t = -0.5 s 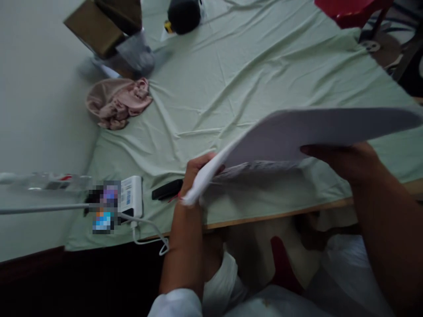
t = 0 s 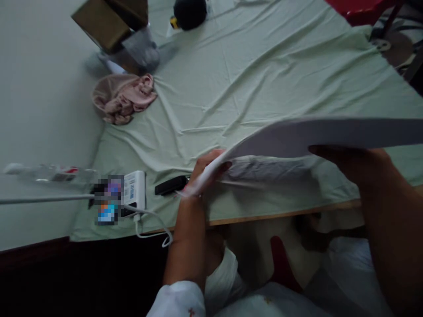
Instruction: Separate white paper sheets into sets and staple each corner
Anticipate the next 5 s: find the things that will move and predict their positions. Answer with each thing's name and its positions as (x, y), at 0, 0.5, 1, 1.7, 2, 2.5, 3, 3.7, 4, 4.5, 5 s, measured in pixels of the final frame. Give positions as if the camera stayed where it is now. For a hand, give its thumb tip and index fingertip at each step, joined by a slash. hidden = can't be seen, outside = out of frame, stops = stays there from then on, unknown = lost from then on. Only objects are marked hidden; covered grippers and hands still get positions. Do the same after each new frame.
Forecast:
stack of white paper sheets: (291, 141) (284, 124) (265, 124) (246, 137) (245, 133) (234, 152) (228, 151) (228, 150) (249, 124) (255, 127) (273, 125)
right hand: (305, 149)/(313, 140) (311, 141)/(321, 140) (302, 144)/(309, 145) (283, 160)/(287, 160) (279, 158)/(291, 160) (259, 165)/(274, 166) (253, 167)/(266, 170) (255, 158)/(261, 165) (280, 141)/(291, 143) (294, 135)/(297, 137) (312, 129)/(313, 129)

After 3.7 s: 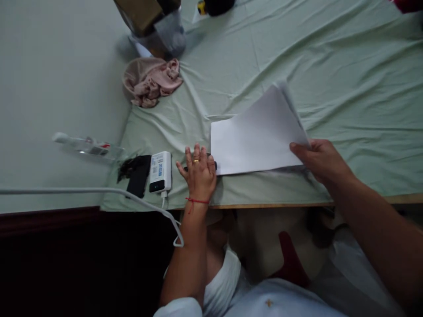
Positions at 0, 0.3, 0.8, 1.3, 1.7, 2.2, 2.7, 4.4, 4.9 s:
stack of white paper sheets: (258, 137) (285, 111) (291, 114) (310, 113) (328, 97) (319, 96) (306, 107) (308, 134) (322, 128)
left hand: (210, 158)/(207, 148) (202, 149)/(203, 141) (236, 139)/(237, 142) (258, 135)/(252, 142) (263, 134)/(252, 144) (251, 130)/(247, 142) (236, 124)/(246, 137) unknown
right hand: (287, 146)/(292, 153) (318, 129)/(329, 132) (332, 124)/(333, 127) (352, 120)/(353, 120) (361, 119)/(368, 120) (353, 118)/(360, 115) (352, 112)/(357, 115) (343, 133)/(354, 130) (330, 142)/(344, 129)

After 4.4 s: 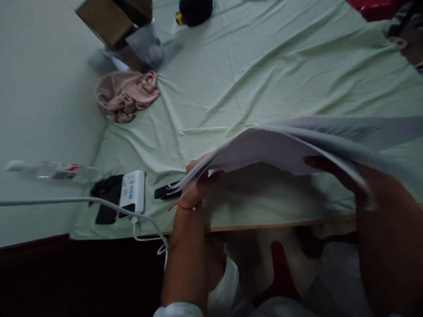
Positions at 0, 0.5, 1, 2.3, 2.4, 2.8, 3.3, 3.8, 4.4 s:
stack of white paper sheets: (281, 150) (290, 145) (277, 133) (243, 133) (241, 134) (244, 138) (250, 132) (248, 135) (259, 144)
right hand: (313, 149)/(323, 146) (300, 159)/(314, 145) (308, 147)/(313, 143) (277, 167)/(283, 175) (275, 166)/(283, 178) (276, 161)/(285, 165) (287, 157)/(290, 148) (286, 159)/(290, 152) (295, 152)/(297, 144)

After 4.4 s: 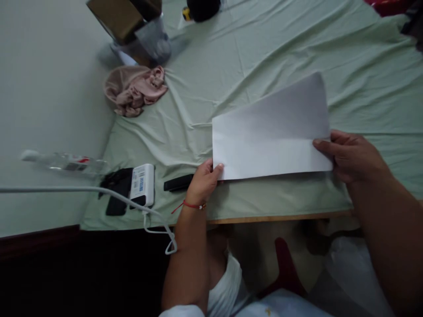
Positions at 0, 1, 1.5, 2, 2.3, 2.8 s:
stack of white paper sheets: (272, 137) (287, 135) (275, 137) (274, 121) (278, 118) (265, 128)
left hand: (229, 163)/(226, 165) (229, 167)/(223, 157) (230, 166)/(223, 154) (221, 162)/(222, 154) (226, 165)/(227, 169) (222, 175)/(218, 181)
right hand: (309, 145)/(310, 137) (309, 153)/(317, 140) (314, 148)/(316, 152) (309, 151)/(313, 144) (311, 148)/(315, 140) unknown

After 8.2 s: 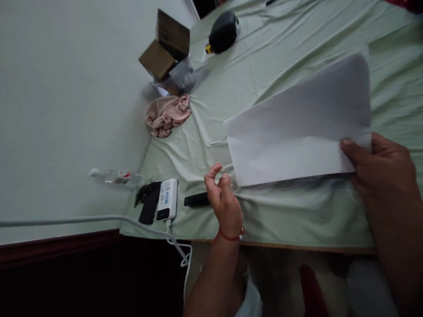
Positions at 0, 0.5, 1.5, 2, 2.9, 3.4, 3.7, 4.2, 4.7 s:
stack of white paper sheets: (301, 132) (290, 143) (314, 122) (296, 137) (268, 131) (312, 148) (302, 136) (299, 150) (315, 147)
left hand: (223, 173)/(220, 165) (235, 161)/(232, 174) (229, 156)/(240, 162) (241, 158)/(234, 169) (243, 173)/(230, 164) unknown
right hand: (337, 142)/(339, 136) (339, 139)/(340, 140) (363, 135)/(367, 129) (350, 144)/(352, 142) (354, 160)/(366, 140) (358, 155)/(380, 131) (366, 150)/(398, 129) (344, 162)/(357, 150) (335, 166)/(344, 146)

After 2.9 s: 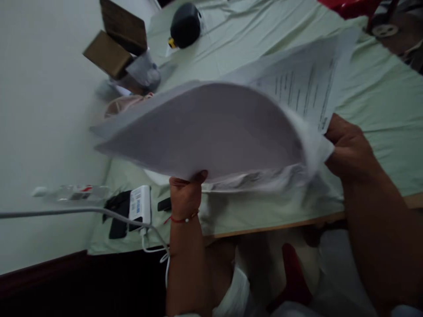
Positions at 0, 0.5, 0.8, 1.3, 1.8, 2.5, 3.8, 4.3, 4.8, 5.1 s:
stack of white paper sheets: (225, 128) (268, 140) (256, 130) (258, 143) (272, 139) (271, 133) (248, 144) (256, 144) (246, 144) (245, 146)
right hand: (297, 147)/(305, 129) (300, 143)/(315, 121) (304, 138)/(325, 119) (292, 150)/(302, 139) (288, 154)/(295, 136) (300, 133)/(306, 136) (285, 162)/(300, 167) (288, 166)/(306, 168) unknown

